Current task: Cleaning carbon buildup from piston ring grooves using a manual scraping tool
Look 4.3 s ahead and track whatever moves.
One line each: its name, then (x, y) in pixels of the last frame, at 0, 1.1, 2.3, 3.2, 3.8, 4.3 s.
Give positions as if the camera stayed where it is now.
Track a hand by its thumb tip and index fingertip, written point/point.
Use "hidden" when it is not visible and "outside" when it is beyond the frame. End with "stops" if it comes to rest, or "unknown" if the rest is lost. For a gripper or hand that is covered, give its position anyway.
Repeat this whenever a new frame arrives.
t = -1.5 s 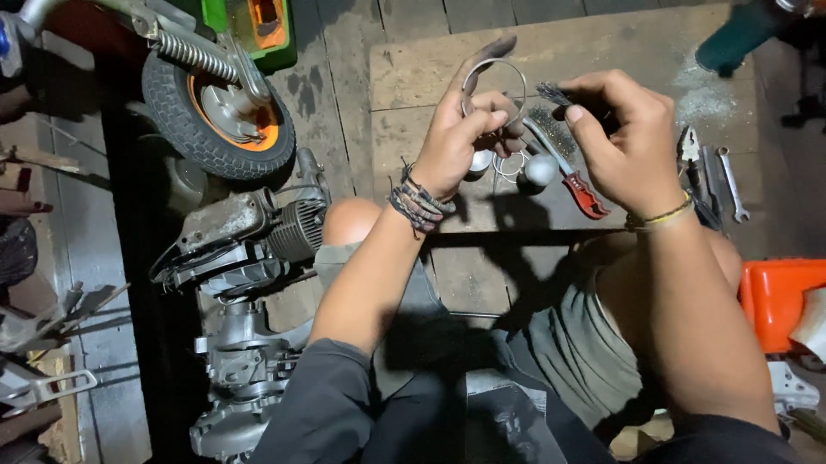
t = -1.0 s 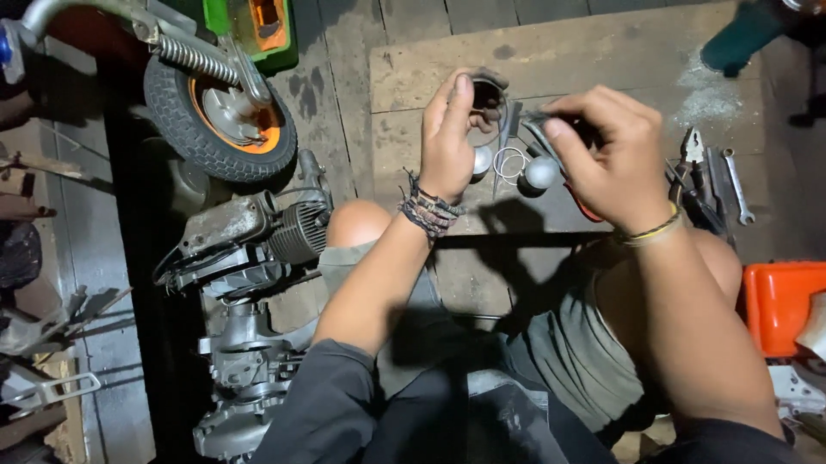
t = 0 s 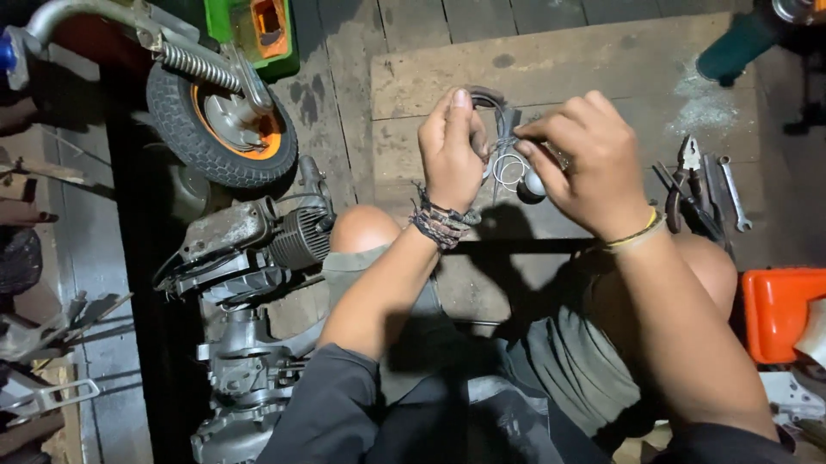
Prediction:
small dark wire scraping tool: (507, 139) (518, 138) (541, 123) (545, 125) (543, 119) (550, 128)
right hand: (517, 141)/(526, 137) (530, 137)/(542, 136) (546, 128)/(566, 132) (553, 126)/(564, 129) (552, 115)/(567, 120) (559, 128)/(577, 129)

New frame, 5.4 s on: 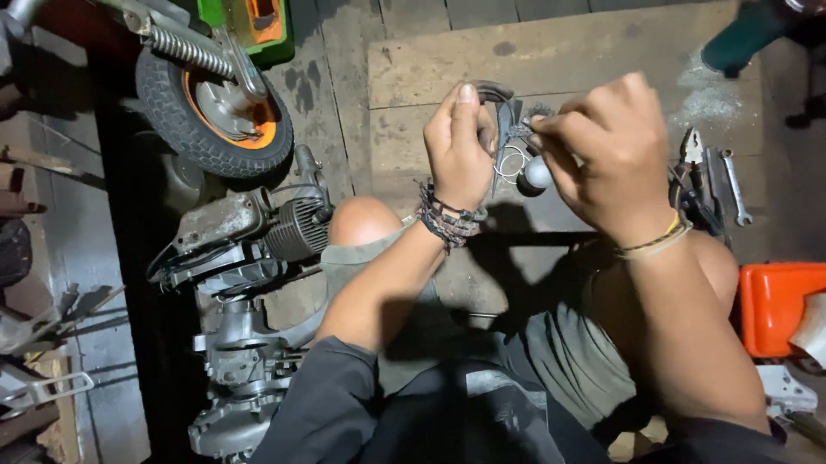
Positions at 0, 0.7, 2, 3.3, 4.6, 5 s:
thin metal piston ring: (489, 120) (483, 117) (493, 125) (494, 115) (423, 127) (380, 146)
small dark wire scraping tool: (521, 130) (569, 113) (534, 123) (552, 118) (457, 134) (416, 146)
left hand: (466, 91)/(484, 133) (460, 87)/(479, 136) (476, 87)/(493, 135) (472, 81)/(490, 129) (399, 100)/(425, 135) (353, 120)/(380, 144)
right hand: (533, 127)/(546, 128) (565, 110)/(599, 118) (548, 126)/(550, 132) (561, 122)/(576, 120) (467, 133)/(471, 130) (425, 145)/(431, 139)

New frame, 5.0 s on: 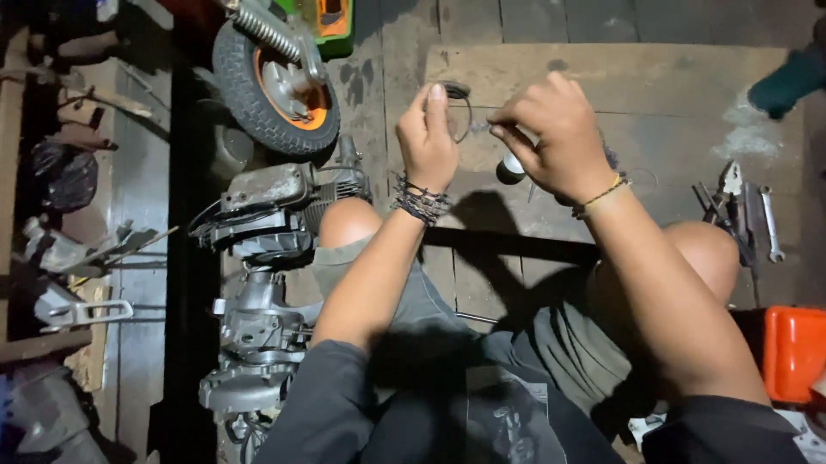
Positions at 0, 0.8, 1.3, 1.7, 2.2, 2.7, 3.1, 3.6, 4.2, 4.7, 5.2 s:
thin metal piston ring: (452, 119) (508, 109) (555, 119) (558, 116) (554, 115) hidden hidden hidden hidden hidden hidden
small dark wire scraping tool: (481, 126) (560, 123) (578, 122) (579, 128) (592, 114) (621, 115) (614, 135) hidden hidden hidden (606, 79)
left hand: (435, 89)/(451, 118) (494, 74)/(507, 115) (563, 89)/(568, 95) (557, 89)/(574, 95) (560, 91)/(569, 95) (592, 118)/(570, 111) (554, 131)/(565, 122) (568, 169)/(571, 135) (564, 157)/(572, 146) (547, 146)/(552, 139) (546, 126)/(561, 53)
right hand: (490, 125)/(496, 121) (573, 126)/(581, 131) (592, 123)/(590, 130) (591, 130)/(602, 143) (605, 124)/(609, 128) (637, 116)/(633, 116) (631, 137)/(628, 134) (612, 151)/(613, 141) (603, 142)/(604, 143) (589, 138)/(589, 139) (587, 91)/(592, 70)

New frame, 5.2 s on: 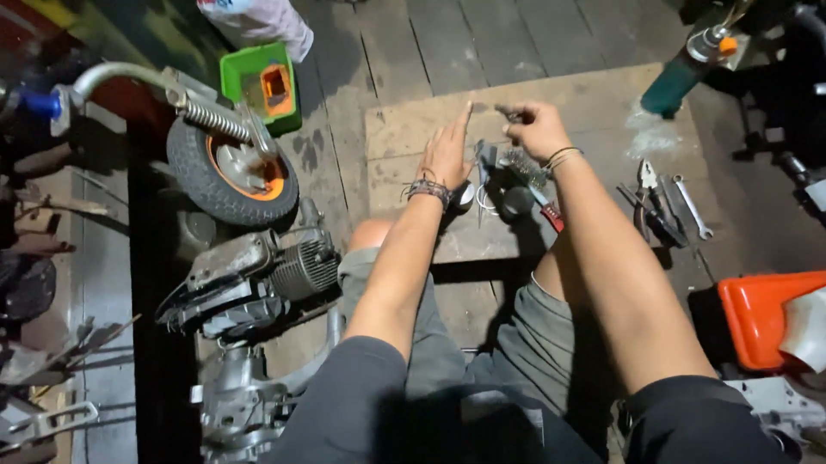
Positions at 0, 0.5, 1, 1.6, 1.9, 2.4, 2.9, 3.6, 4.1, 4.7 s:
thin metal piston ring: hidden (483, 161) (488, 159) (493, 153) (485, 151) (481, 153) (476, 151) (490, 156) (493, 157) (499, 155)
small dark wire scraping tool: (514, 116) (522, 129) (556, 130) (557, 127) (549, 130) (521, 142) (547, 126) (541, 125) (543, 127) (526, 136)
left hand: (473, 162)/(467, 103) (491, 172)/(488, 106) (500, 175)/(493, 113) (504, 172)/(503, 112) (497, 170)/(494, 110) (489, 171)/(486, 110) (489, 169)/(480, 110) (499, 176)/(499, 122) (511, 176)/(497, 117) (525, 177)/(487, 114)
right hand: (501, 128)/(501, 111) (511, 119)/(509, 125) (561, 109)/(548, 123) (564, 108)/(554, 121) (559, 108)/(550, 119) (519, 124)/(516, 133) (555, 106)/(545, 116) (552, 105)/(541, 109) (548, 104)/(537, 114) (515, 135)/(513, 143)

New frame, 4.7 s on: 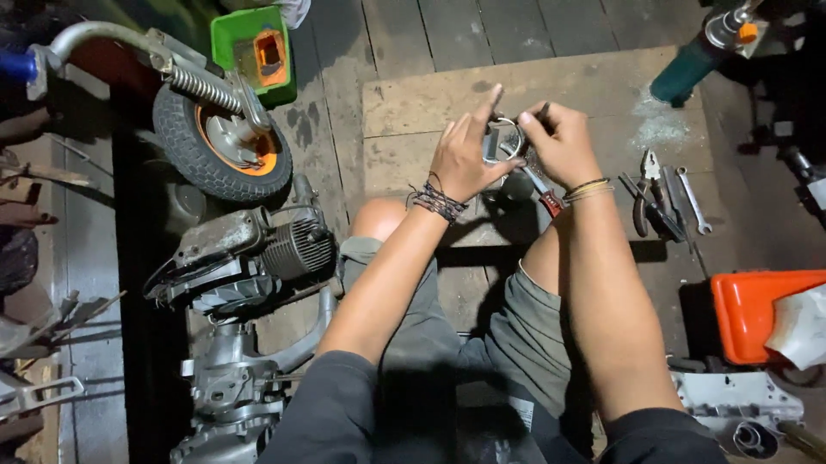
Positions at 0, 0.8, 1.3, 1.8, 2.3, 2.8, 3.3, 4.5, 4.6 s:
thin metal piston ring: (503, 138) (502, 122) (476, 124) (486, 124) (496, 129) (494, 134) (493, 130) stops
small dark wire scraping tool: (533, 119) (540, 119) (536, 108) (514, 116) (516, 111) (549, 98) (556, 97) stops
left hand: (530, 163)/(494, 93) (483, 116)/(487, 145) (470, 125)/(474, 138) (473, 118)/(472, 116) (513, 163)/(495, 104) (510, 156)/(490, 109) (504, 158)/(487, 112) (505, 151)/(483, 106) (503, 153)/(484, 104)
right hand: (522, 117)/(519, 126) (518, 110)/(519, 110) (522, 102)/(510, 95) (506, 121)/(501, 113) (515, 115)/(514, 113) (557, 87)/(549, 80) (569, 77)/(556, 92) (567, 86)/(564, 92) (560, 87)/(557, 92)

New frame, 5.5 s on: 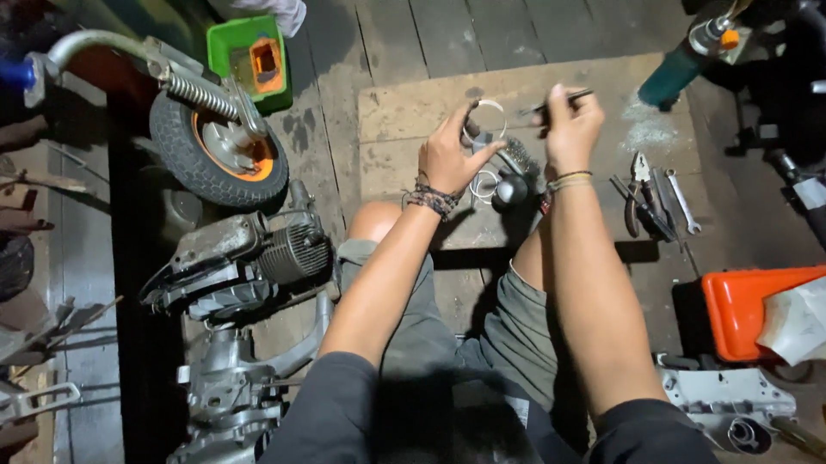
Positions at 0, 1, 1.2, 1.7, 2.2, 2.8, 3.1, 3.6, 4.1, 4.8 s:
small dark wire scraping tool: (552, 103) (562, 105) (535, 110) (571, 101) (564, 100) (561, 106) (530, 113) (549, 107) (538, 107) (548, 106)
right hand: (558, 87)/(554, 93) (569, 88)/(565, 93) (538, 96)/(538, 103) (581, 83)/(578, 92) (570, 87)/(567, 90) (567, 93)/(562, 94) (533, 97)/(529, 99) (555, 91)/(547, 96) (544, 92)/(537, 96) (559, 92)/(553, 92)

